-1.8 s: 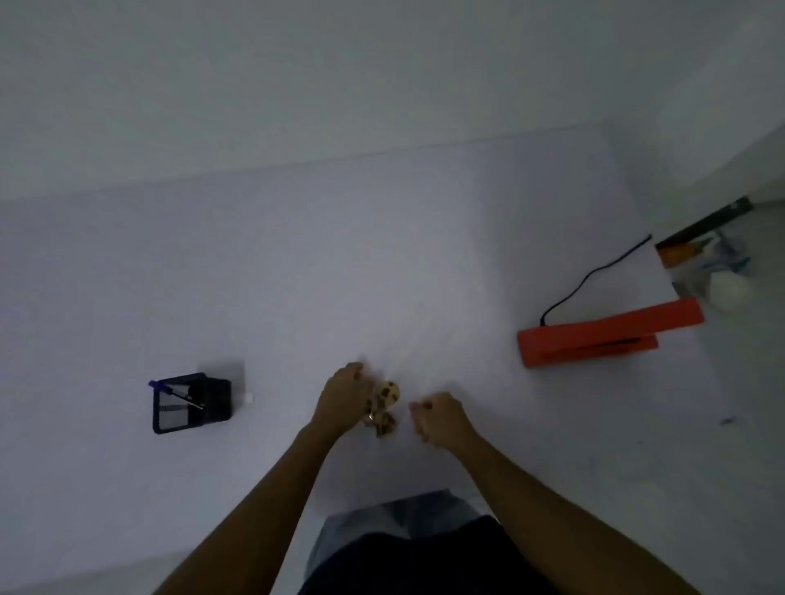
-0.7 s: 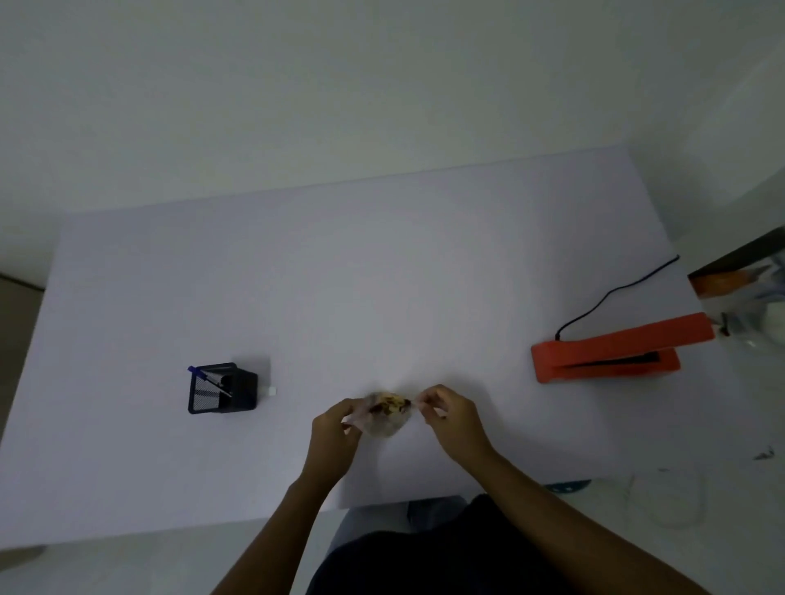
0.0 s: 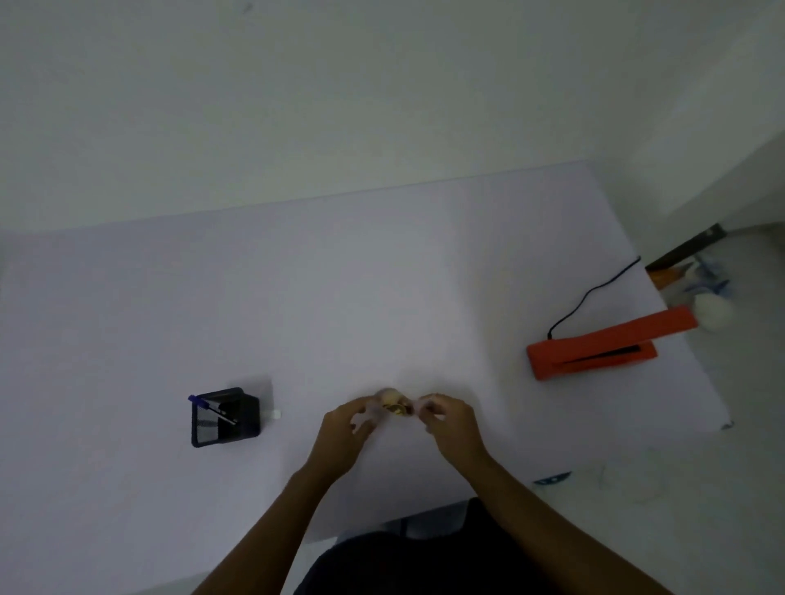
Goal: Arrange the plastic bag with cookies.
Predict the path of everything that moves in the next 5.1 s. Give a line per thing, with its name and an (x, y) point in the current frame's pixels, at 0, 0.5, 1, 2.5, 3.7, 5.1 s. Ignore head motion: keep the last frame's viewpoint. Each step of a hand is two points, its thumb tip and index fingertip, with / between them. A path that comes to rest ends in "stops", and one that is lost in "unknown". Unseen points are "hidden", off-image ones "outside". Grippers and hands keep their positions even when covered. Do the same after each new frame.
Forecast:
clear plastic bag with cookies: (394, 405) (406, 397) (414, 390) (403, 400) (417, 399) (414, 385)
left hand: (375, 418)/(380, 405) (389, 405)/(394, 404) (397, 395)/(396, 394) (380, 392)/(383, 389) (433, 442)/(421, 387) (432, 452)/(419, 395)
right hand: (417, 411)/(413, 412) (421, 414)/(420, 412) (430, 398)/(429, 405) (418, 404)/(428, 422) (420, 367)/(407, 377) (417, 302)/(405, 315)

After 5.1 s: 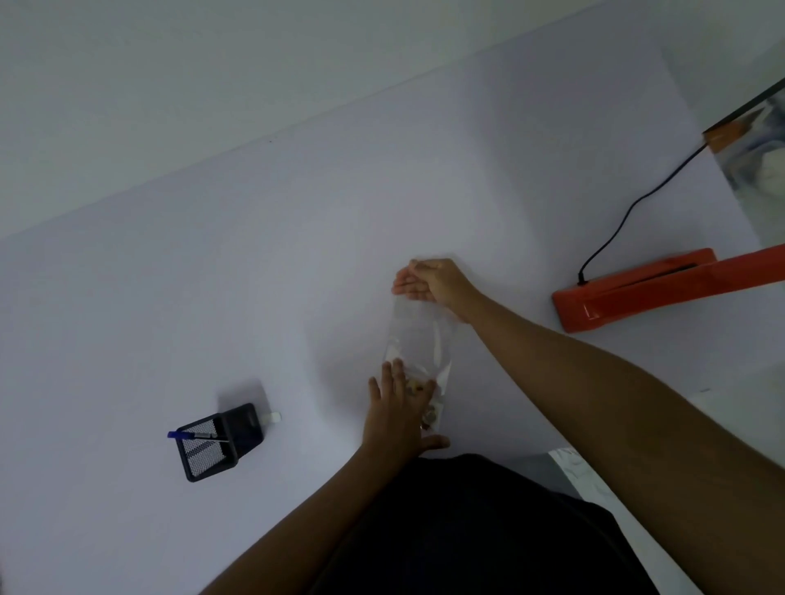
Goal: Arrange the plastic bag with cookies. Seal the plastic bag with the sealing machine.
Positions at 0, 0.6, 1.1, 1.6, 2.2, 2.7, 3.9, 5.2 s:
clear plastic bag with cookies: (420, 366) (423, 377) (425, 366) (425, 366) (423, 361) (423, 361) (417, 397) (696, 353)
left hand: (449, 440)/(428, 374) (450, 440)/(429, 368) (450, 439)/(431, 374) (449, 435)/(432, 371) (449, 435)/(429, 372) (448, 436)/(430, 372) (410, 342)/(415, 346) (682, 332)/(682, 344)
right hand: (410, 264)/(398, 281) (441, 344)/(421, 360) (473, 258)/(453, 269) (409, 319)/(397, 340) (443, 270)/(436, 269) (433, 313)/(445, 290) (442, 344)/(441, 345) (723, 327)/(705, 324)

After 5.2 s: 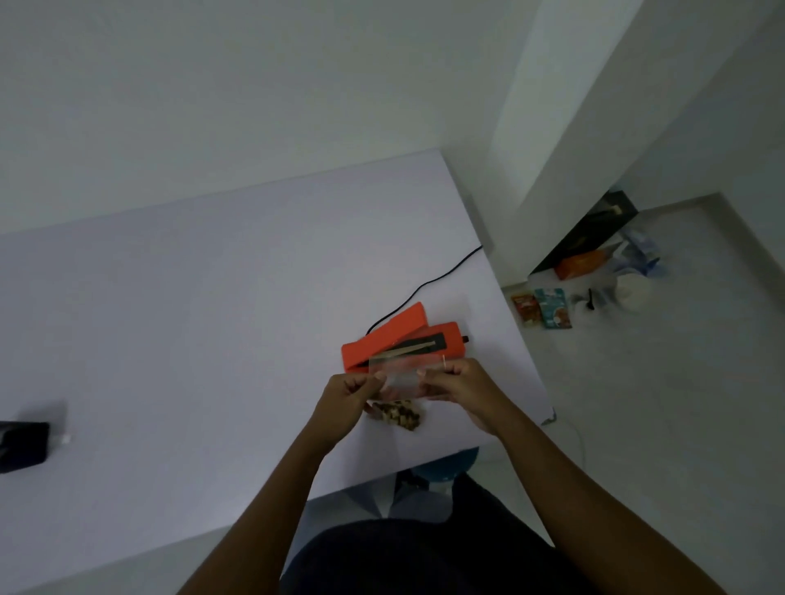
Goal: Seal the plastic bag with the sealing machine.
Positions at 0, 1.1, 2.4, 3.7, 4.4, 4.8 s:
left hand: (379, 373)/(390, 386) (376, 369)/(385, 388) (371, 363)/(379, 376) stops
right hand: (419, 374)/(417, 374) (421, 366)/(417, 370) (423, 357)/(421, 365) (425, 355)/(425, 363) (428, 351)/(426, 361) (452, 306)/(451, 332)

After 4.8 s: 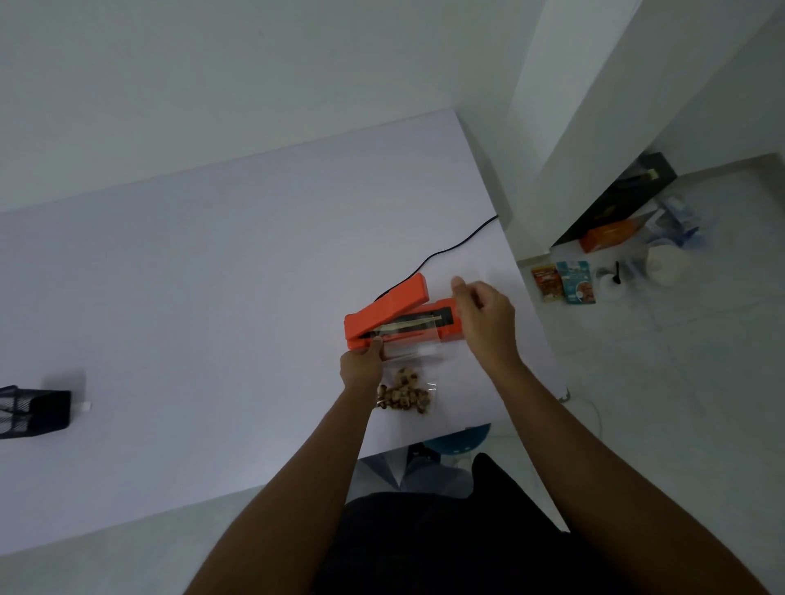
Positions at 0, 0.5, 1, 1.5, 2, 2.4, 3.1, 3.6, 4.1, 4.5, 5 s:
right hand: (457, 280)/(457, 308) (421, 279)/(431, 285) (458, 293)/(459, 298) (461, 301)/(463, 311) (460, 307)/(466, 318) (460, 307)/(466, 318) (460, 306)/(465, 318) (459, 302)/(463, 314) (410, 288)/(401, 283) (449, 331)/(444, 308) (453, 335)/(459, 302)

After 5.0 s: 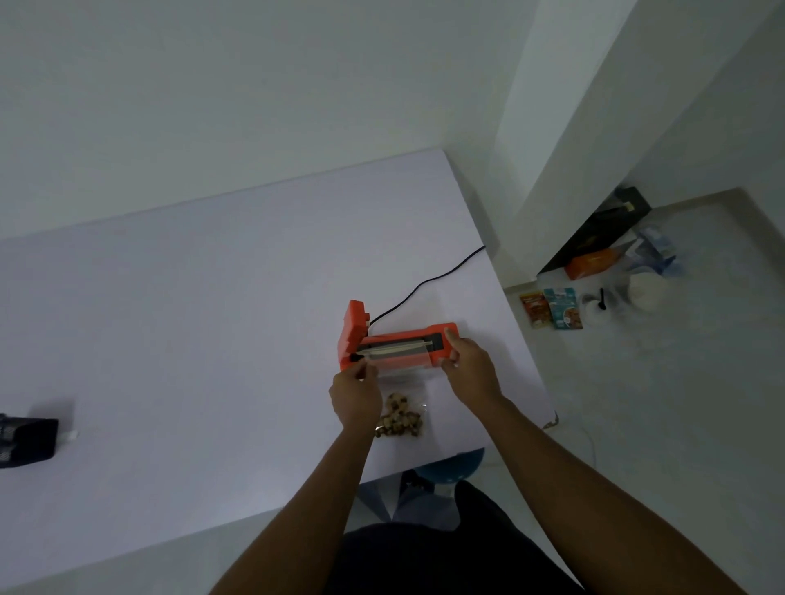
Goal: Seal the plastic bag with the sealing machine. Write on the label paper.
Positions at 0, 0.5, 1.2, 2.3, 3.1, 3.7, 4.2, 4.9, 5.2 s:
clear plastic bag with cookies: (401, 397) (404, 396) (398, 373) (209, 414) (217, 392) (231, 382) stops
left hand: (368, 364)/(369, 360) (379, 362)/(383, 358) (362, 362)/(373, 365) (97, 375)/(111, 374) (174, 413)/(172, 401) outside outside outside outside
right hand: (443, 359)/(449, 327) (446, 358)/(446, 327) (442, 359)/(435, 344) (209, 415)/(205, 424) (217, 396)/(226, 392) (71, 388)/(76, 390) outside outside outside

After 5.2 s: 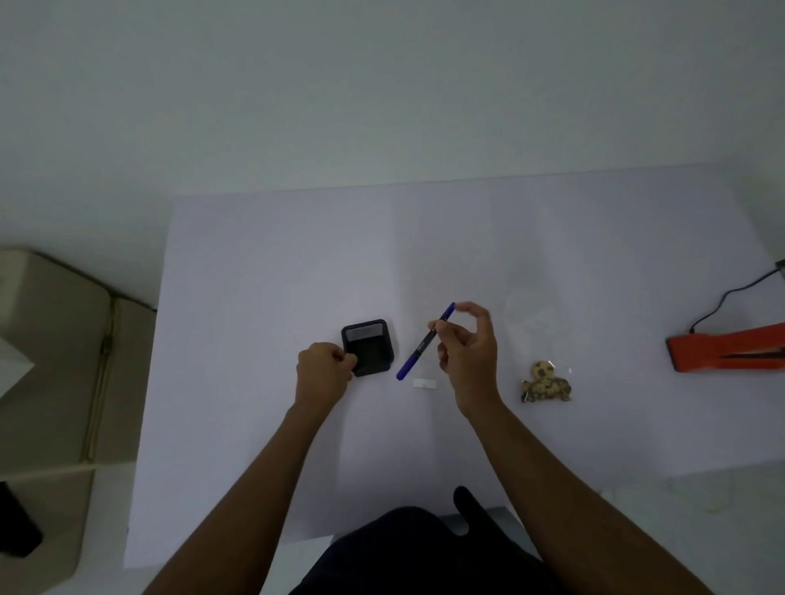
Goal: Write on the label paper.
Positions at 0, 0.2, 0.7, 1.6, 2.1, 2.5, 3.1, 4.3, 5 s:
blue marker pen: (426, 341) (450, 359) (449, 360) (443, 378) (500, 362) (457, 387) (462, 382) (449, 379) (434, 399)
small blue pen cap: (401, 374) (403, 371) (407, 362) hidden hidden (358, 395) hidden (361, 396) (361, 396)
left hand: (347, 360)/(349, 372) (337, 352)/(338, 365) (408, 364)/(409, 361) (417, 375)/(406, 398) (362, 387)/(359, 405) (364, 396)/(362, 396) (383, 393)/(376, 375) (418, 389)/(414, 386) (417, 388)/(417, 385)
right hand: (441, 325)/(450, 314) (447, 343)/(438, 329) (432, 348)/(420, 352) (429, 382)/(414, 369) (484, 354)/(474, 347) (441, 381)/(431, 382) (446, 373)/(438, 379) (438, 367)/(433, 366) (438, 403)/(424, 377)

